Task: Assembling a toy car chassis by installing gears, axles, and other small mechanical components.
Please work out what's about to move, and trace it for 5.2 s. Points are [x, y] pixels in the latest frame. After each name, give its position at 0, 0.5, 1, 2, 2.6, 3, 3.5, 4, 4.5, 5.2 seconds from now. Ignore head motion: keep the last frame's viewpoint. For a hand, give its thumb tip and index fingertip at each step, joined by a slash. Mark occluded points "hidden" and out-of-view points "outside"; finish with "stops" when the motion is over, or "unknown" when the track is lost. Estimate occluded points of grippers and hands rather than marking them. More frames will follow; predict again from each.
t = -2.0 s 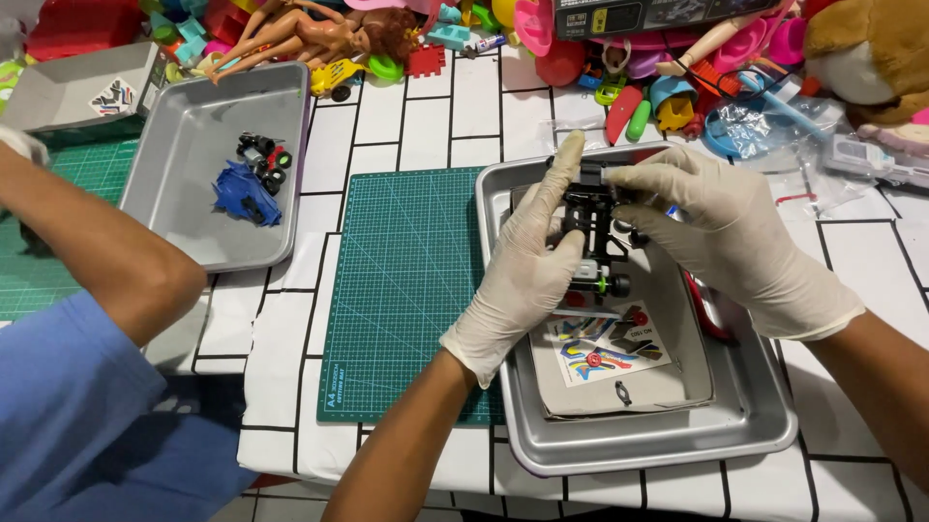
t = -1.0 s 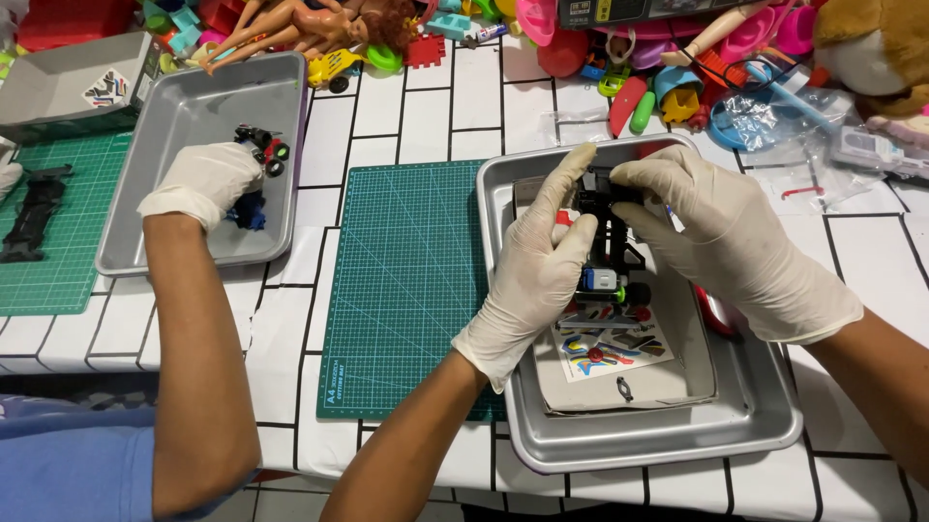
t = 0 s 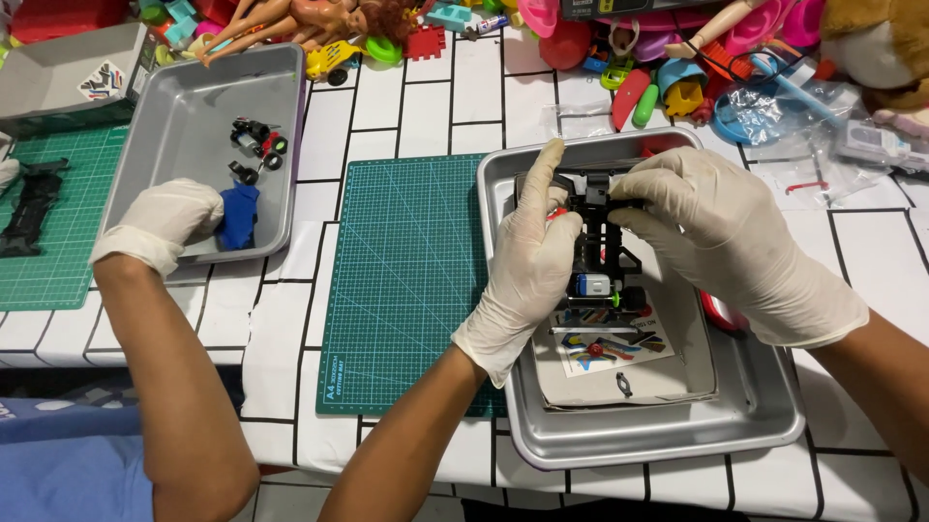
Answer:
left hand: [569, 221]/[558, 144] [574, 222]/[563, 142] [574, 199]/[563, 141] [571, 201]/[569, 150] [575, 206]/[576, 163] [577, 210]/[584, 178] [586, 197]/[581, 194] [590, 198]/[588, 230] [585, 204]/[578, 234] [578, 193]/[568, 223]
right hand: [614, 208]/[621, 184] [605, 212]/[611, 195] [619, 202]/[604, 186] [614, 202]/[634, 188] [615, 197]/[628, 147] [620, 201]/[626, 164] [626, 191]/[628, 164] [621, 200]/[628, 177] [623, 201]/[634, 178] [617, 194]/[624, 162]

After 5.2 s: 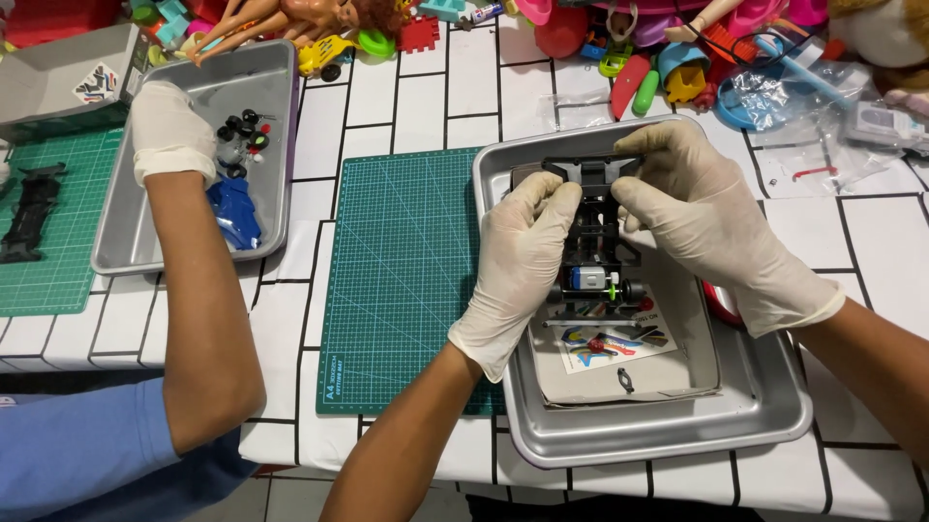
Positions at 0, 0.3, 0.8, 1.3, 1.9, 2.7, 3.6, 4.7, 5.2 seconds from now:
black toy car chassis: [594, 239] [591, 243] [596, 253] [608, 230] [552, 181] [546, 171] [576, 193] [589, 190] [600, 191]
thin metal axle: hidden hidden hidden hidden [618, 217] [599, 203] [634, 149] [637, 151] hidden
left hand: [574, 186]/[564, 218] [584, 191]/[577, 199] [592, 195]/[580, 212] [606, 222]/[613, 200] [543, 182]/[542, 140] [531, 170]/[508, 121] [560, 188]/[544, 139] [572, 192]/[553, 136] [580, 200]/[564, 141]
right hand: [615, 186]/[622, 153] [604, 215]/[613, 153] [606, 210]/[598, 194] [619, 193]/[629, 166] [655, 175]/[660, 153] [620, 217]/[633, 200] [668, 158]/[663, 149] [659, 164]/[655, 154] [644, 164]/[649, 157]

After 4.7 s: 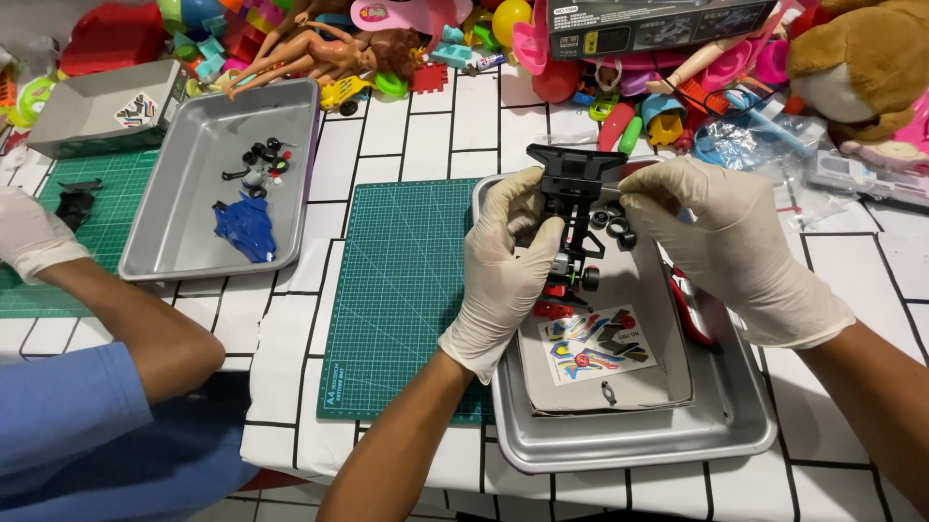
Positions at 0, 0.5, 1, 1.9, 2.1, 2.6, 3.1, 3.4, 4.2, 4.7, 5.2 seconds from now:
black toy car chassis: [570, 220] [580, 222] [583, 223] [565, 222] [555, 211] [538, 197] [545, 205] [551, 210] [564, 217] [571, 219] [574, 219]
small black wheel: [627, 239] [627, 239] [627, 239] [627, 239] [627, 239] [627, 239] [618, 227] [628, 194] [612, 188] stops
left hand: [556, 221]/[541, 174] [563, 229]/[549, 178] [566, 230]/[551, 178] [553, 221]/[537, 174] [543, 215]/[520, 169] [521, 204]/[498, 162] [534, 211]/[511, 163] [540, 213]/[521, 167] [550, 219]/[535, 174] [557, 223]/[542, 176] [561, 223]/[533, 164]
right hand: [632, 201]/[627, 192] [620, 200]/[624, 194] [626, 200]/[626, 192] [617, 204]/[612, 192] [613, 268]/[604, 262] [644, 216]/[667, 227] [637, 241]/[634, 222] [636, 206]/[617, 168] [622, 203]/[623, 174] stops

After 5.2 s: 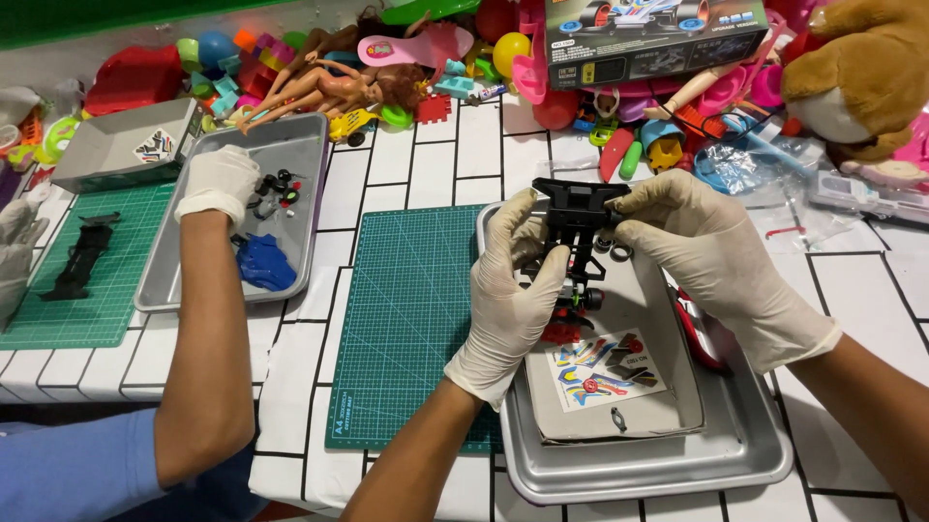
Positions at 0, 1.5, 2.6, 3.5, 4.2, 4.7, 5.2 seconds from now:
black toy car chassis: [575, 246] [560, 241] [557, 251] [564, 254] [565, 256] [571, 265] [577, 263]
small black wheel: [614, 218] [606, 204] [592, 213] [593, 217] [597, 218] hidden hidden
left hand: [563, 250]/[533, 194] [547, 245]/[520, 198] [554, 245]/[538, 224] [551, 245]/[546, 240] [550, 245]/[543, 246] [558, 250]/[547, 257] [568, 249]/[568, 230]
right hand: [619, 230]/[624, 207] [628, 219]/[624, 187] [608, 260]/[597, 247] [621, 235]/[607, 213] [642, 209]/[617, 201] [611, 238]/[607, 217] [614, 237]/[607, 216]

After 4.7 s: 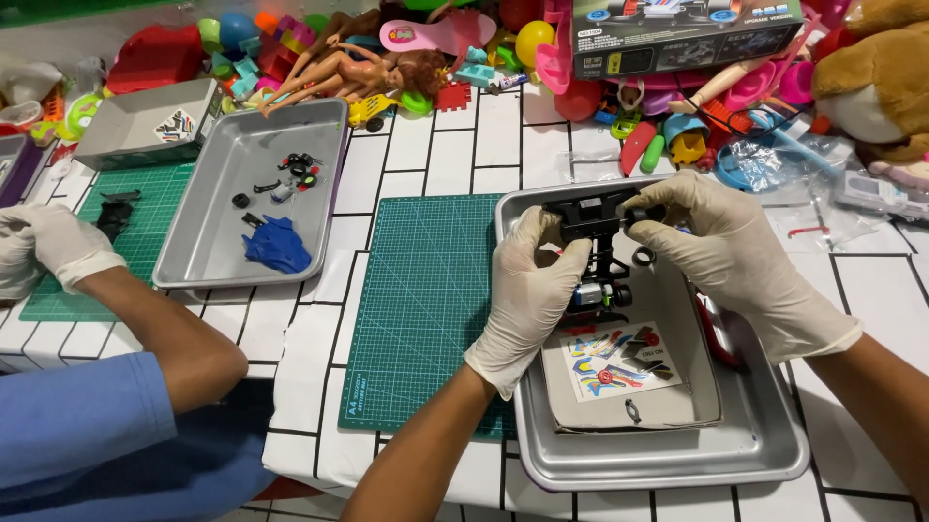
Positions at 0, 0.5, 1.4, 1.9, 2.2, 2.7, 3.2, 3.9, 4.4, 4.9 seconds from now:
black toy car chassis: [592, 254] [598, 252] [616, 268] [626, 282] [625, 289] [622, 280] [589, 187] stops
small black wheel: [634, 218] [629, 215] [636, 211] [640, 217] [648, 212] [652, 202] [614, 244] [603, 251] stops
left hand: [580, 238]/[569, 245] [591, 237]/[592, 218] [632, 297]/[621, 198] [603, 246]/[601, 190] [613, 251]/[606, 224] [591, 257]/[594, 223] [562, 232]/[522, 198] [577, 235]/[534, 207] stops
right hand: [633, 229]/[631, 207] [636, 228]/[630, 206] [626, 220]/[627, 195] [628, 220]/[625, 195] [636, 228]/[630, 197] [653, 203]/[643, 182] [613, 252]/[608, 231] stops

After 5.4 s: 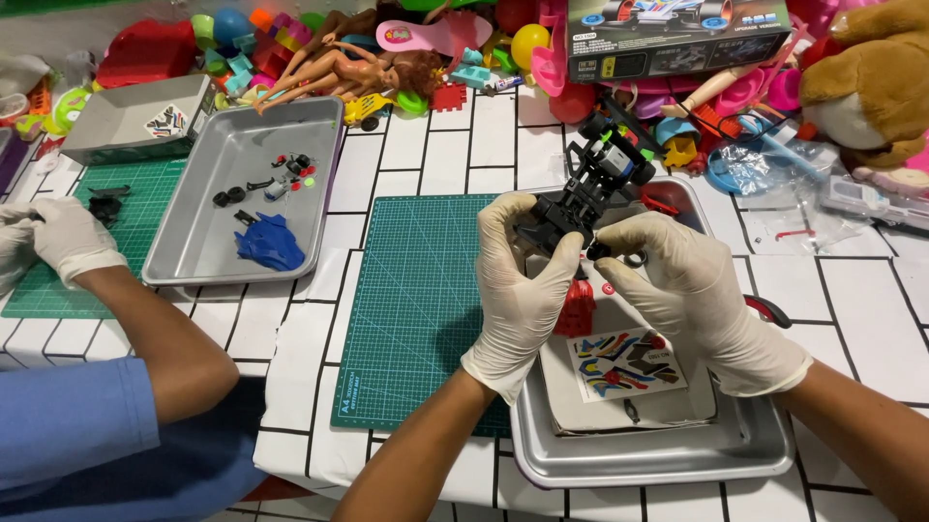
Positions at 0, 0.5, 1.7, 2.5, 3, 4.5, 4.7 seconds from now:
black toy car chassis: [588, 186] [590, 186] [596, 183] [593, 182] [589, 180] [590, 245] [590, 254]
small black wheel: [598, 251] [601, 250] [604, 250] [593, 246] [588, 244] [588, 196] [605, 210]
left hand: [577, 236]/[532, 206] [576, 235]/[532, 206] [576, 233]/[540, 208] [570, 236]/[530, 197] [562, 225]/[515, 194] [557, 228]/[531, 200] [564, 232]/[539, 202]
right hand: [603, 255]/[600, 236] [603, 249]/[604, 230] [606, 253]/[615, 235] [597, 265]/[616, 219] [590, 261]/[601, 233] [640, 252]/[627, 183] [613, 269]/[601, 236]

